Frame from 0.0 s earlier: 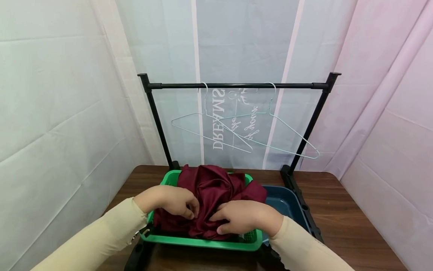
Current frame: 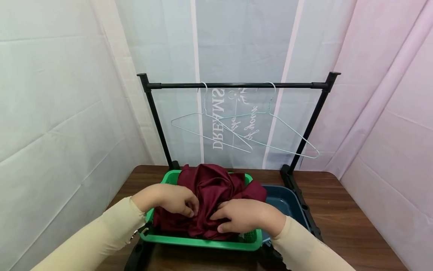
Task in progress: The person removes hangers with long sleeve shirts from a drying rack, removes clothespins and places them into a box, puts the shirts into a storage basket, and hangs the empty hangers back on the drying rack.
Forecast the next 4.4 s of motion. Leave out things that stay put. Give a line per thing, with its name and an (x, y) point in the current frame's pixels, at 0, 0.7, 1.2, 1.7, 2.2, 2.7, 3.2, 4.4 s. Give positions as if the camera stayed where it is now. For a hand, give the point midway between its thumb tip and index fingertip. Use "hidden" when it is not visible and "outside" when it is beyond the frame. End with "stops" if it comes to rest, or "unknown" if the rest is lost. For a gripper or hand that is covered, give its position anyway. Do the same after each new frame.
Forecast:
maroon satin shirt: (210, 199) (207, 203) (205, 207) (204, 206) (204, 207) (200, 207) (200, 208) (205, 211)
left hand: (195, 217) (203, 182) (197, 197) (190, 210) (192, 209) (204, 168) (202, 172) (200, 209)
right hand: (216, 229) (234, 189) (216, 205) (220, 220) (220, 224) (223, 225) (224, 225) (213, 206)

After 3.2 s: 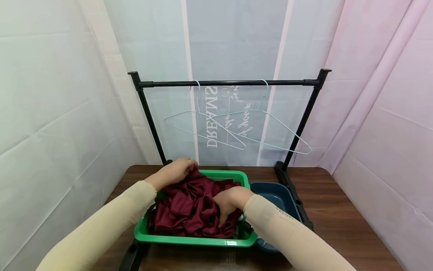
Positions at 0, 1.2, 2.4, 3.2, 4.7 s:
left hand: (196, 171) (194, 208) (199, 208) (187, 199) (175, 200)
right hand: (219, 223) (207, 204) (218, 222) (220, 213) (262, 207)

